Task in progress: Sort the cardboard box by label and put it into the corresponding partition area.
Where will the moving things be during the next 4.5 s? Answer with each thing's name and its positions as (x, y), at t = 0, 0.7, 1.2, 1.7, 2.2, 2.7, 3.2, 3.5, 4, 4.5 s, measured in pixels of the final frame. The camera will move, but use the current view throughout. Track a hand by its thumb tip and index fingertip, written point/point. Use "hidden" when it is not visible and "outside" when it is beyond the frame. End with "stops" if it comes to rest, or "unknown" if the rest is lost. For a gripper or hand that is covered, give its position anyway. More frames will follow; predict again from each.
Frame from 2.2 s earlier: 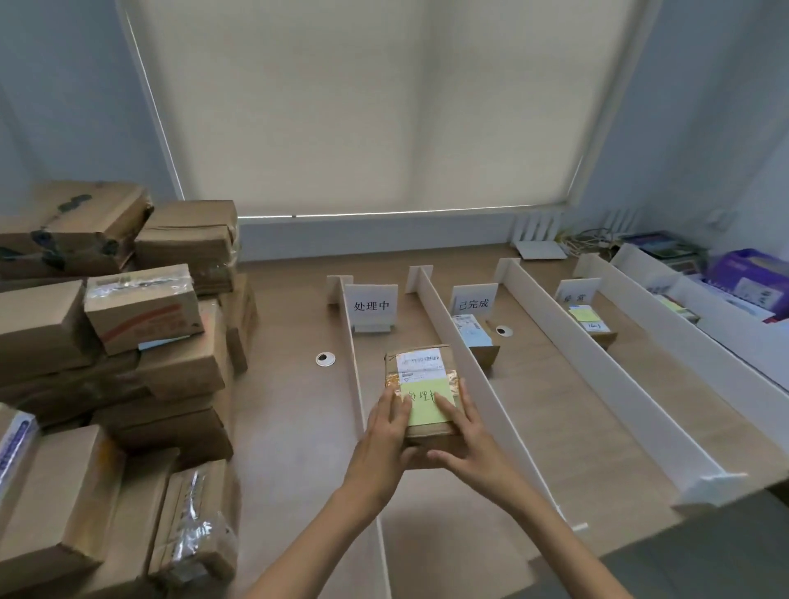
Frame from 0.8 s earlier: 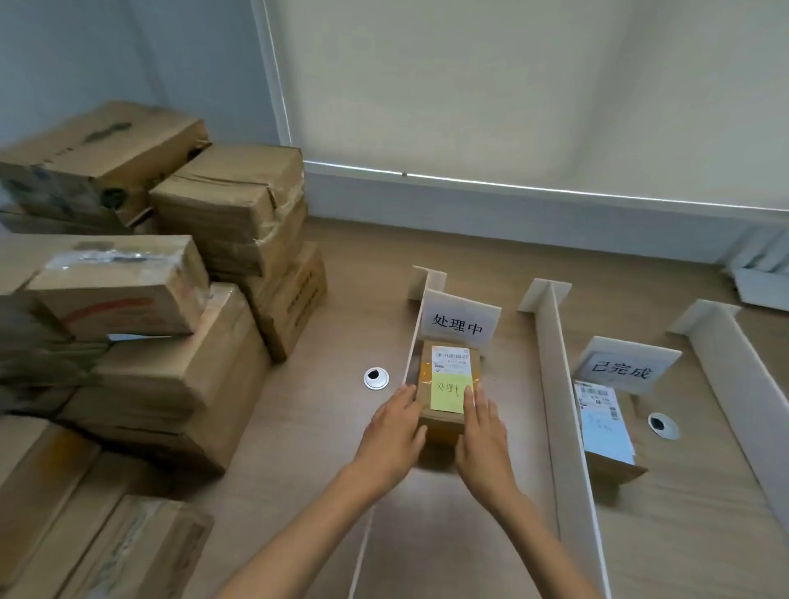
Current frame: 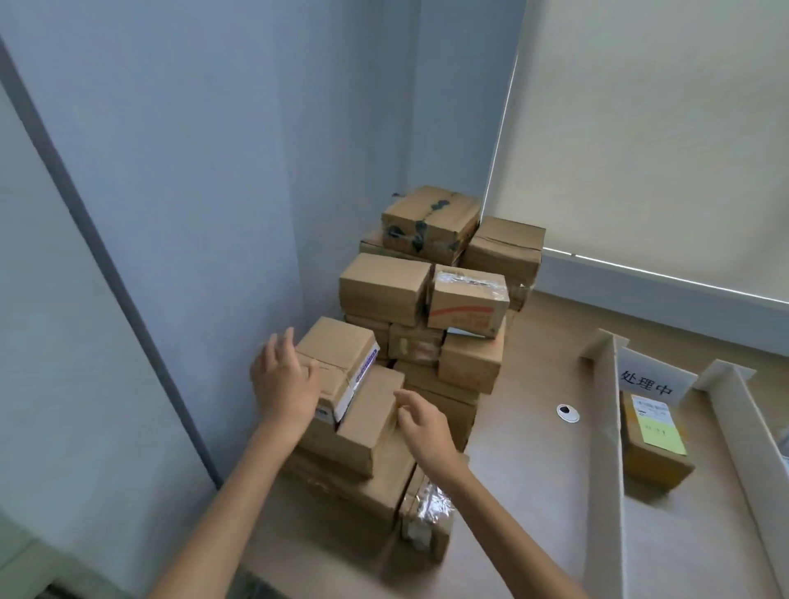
narrow box with blue-printed tape and green note: (337, 364) (365, 363) (403, 374) (491, 442) (760, 541) outside (785, 505) (754, 508) (723, 465) (713, 457)
left hand: (311, 358)/(287, 329) (320, 376)/(316, 362) (386, 415)/(365, 355) (459, 412)/(457, 381) (710, 499)/(678, 499) outside (774, 521)/(751, 521) (761, 525)/(739, 484) (715, 471)/(713, 459) (711, 454)/(703, 440)
right hand: (400, 408)/(393, 387) (405, 388)/(402, 384) (450, 400)/(424, 402) (556, 478)/(529, 461) outside outside outside (784, 543)/outside (767, 487)/(762, 481) outside/(786, 504)

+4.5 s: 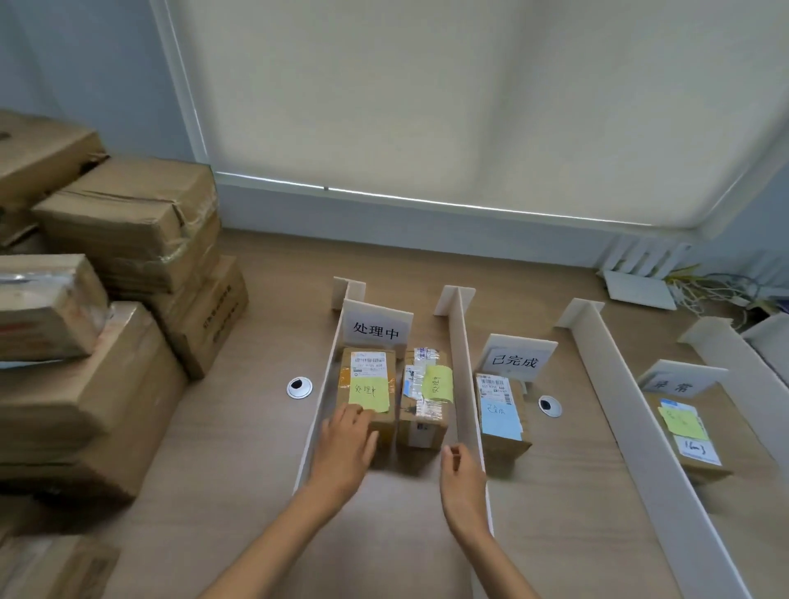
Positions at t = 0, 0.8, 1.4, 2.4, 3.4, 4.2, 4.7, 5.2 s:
left hand: (375, 425)/(376, 407) outside outside outside outside outside outside outside
right hand: (446, 446)/(437, 457) outside outside outside outside outside outside unknown

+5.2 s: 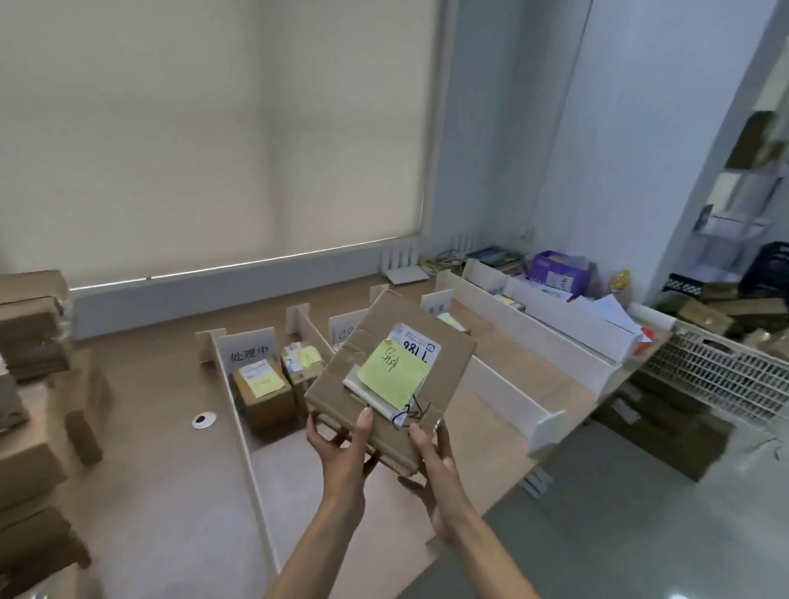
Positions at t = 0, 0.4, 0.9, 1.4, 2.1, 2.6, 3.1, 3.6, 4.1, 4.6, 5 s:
wide flat box with green note and 1186 label: (391, 378) (540, 357) (559, 329) (527, 329) (487, 331) (479, 321) stops
left hand: (373, 412)/(323, 402) (548, 410)/(525, 341) (564, 362)/(562, 317) (541, 340)/(529, 308) (495, 328)/(487, 318) (495, 325)/(481, 306) (489, 364)/(472, 357) (500, 579)/(486, 567) outside outside outside
right hand: (405, 431)/(412, 408) (608, 380)/(590, 378) (596, 361)/(606, 313) (565, 335)/(555, 309) (527, 331)/(506, 315) (513, 319)/(496, 303) (506, 343)/(488, 331) (481, 437)/(477, 444) (318, 497)/(309, 515) (146, 595)/outside outside

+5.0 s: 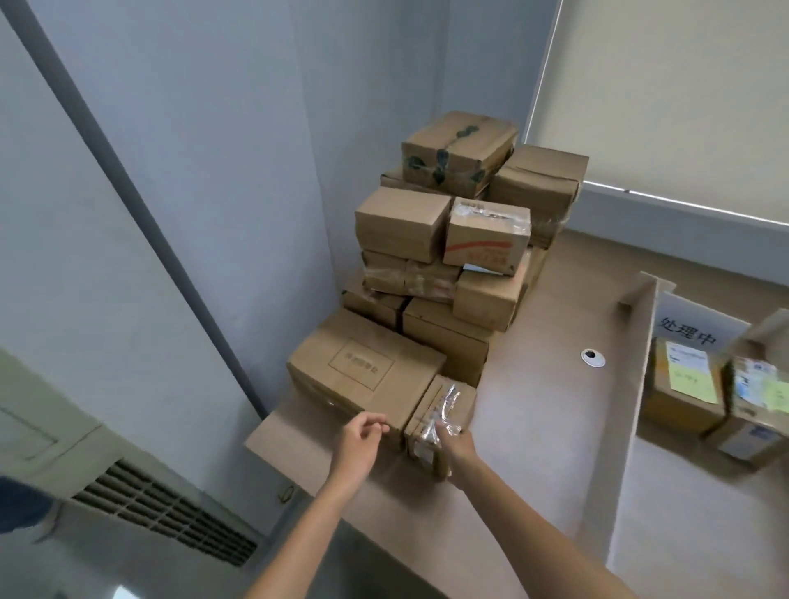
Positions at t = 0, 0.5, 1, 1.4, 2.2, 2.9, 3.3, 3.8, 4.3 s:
small clear-taped box with blue note: (440, 422) (452, 437) (487, 421) (534, 443) outside outside outside outside outside
left hand: (377, 424)/(388, 420) (390, 406)/(399, 400) (468, 418)/(461, 393) (528, 430)/(505, 390) outside outside outside outside outside
right hand: (433, 414)/(456, 425) (468, 460)/(463, 455) (515, 457)/(505, 442) (563, 466)/(569, 444) outside outside outside outside outside

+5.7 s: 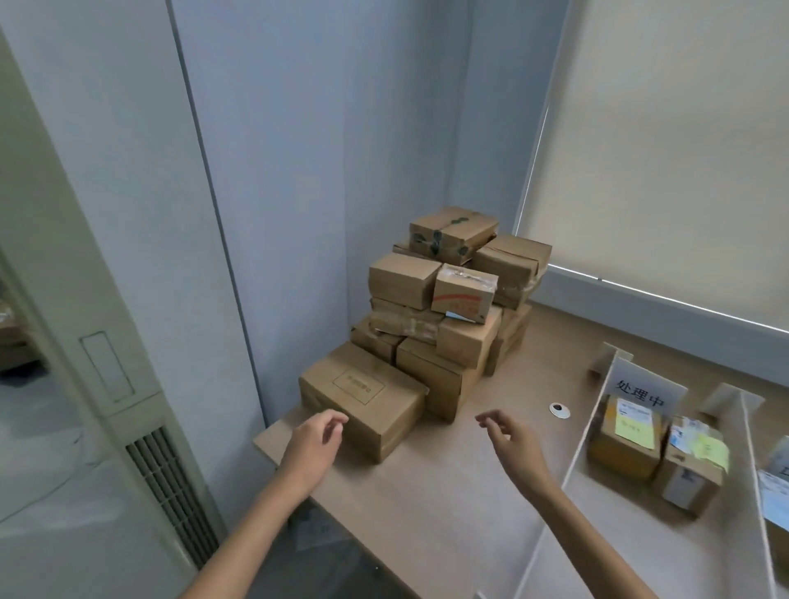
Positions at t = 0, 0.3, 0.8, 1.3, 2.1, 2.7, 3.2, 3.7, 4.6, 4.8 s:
red-striped box with blue note: (464, 293) (464, 293) (461, 290) (461, 274) (443, 355) (630, 521) outside outside outside outside
left hand: (340, 421)/(348, 415) (367, 365)/(376, 364) (384, 323)/(392, 322) (400, 295)/(404, 289) (409, 333)/(448, 324) (571, 437)/(582, 426) outside outside outside outside
right hand: (489, 423)/(475, 424) (474, 318)/(473, 307) (465, 301)/(473, 273) (479, 280)/(467, 285) (485, 334)/(498, 348) (701, 562)/(707, 576) outside outside outside outside

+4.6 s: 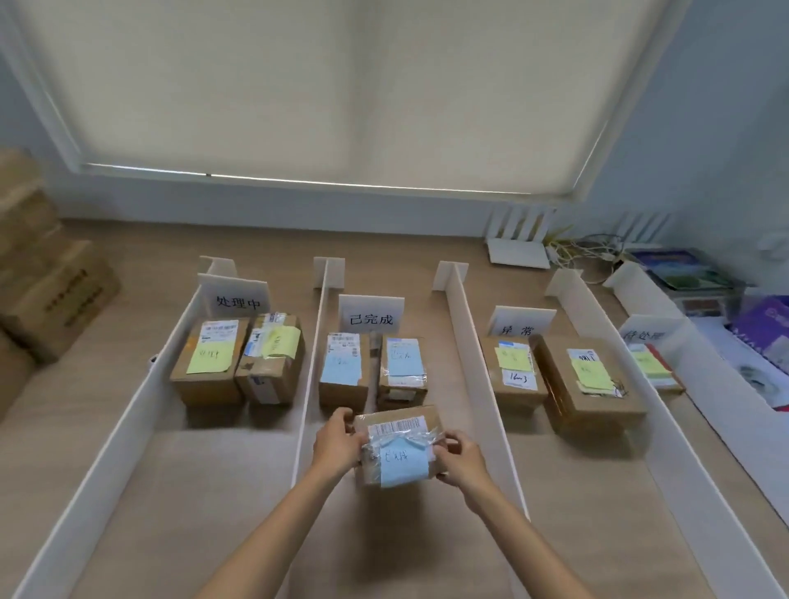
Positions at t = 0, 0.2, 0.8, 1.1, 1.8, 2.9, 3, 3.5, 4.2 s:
red-striped box with blue note: (399, 446) (381, 436) (359, 417) (348, 421) stops
left hand: (365, 430)/(354, 412) (364, 429)/(359, 408) (344, 420)/(336, 394) (273, 436)/(281, 411) outside outside outside outside outside
right hand: (434, 445)/(436, 436) (406, 446)/(411, 429) (392, 429)/(391, 409) (374, 429)/(358, 416) outside outside outside outside outside

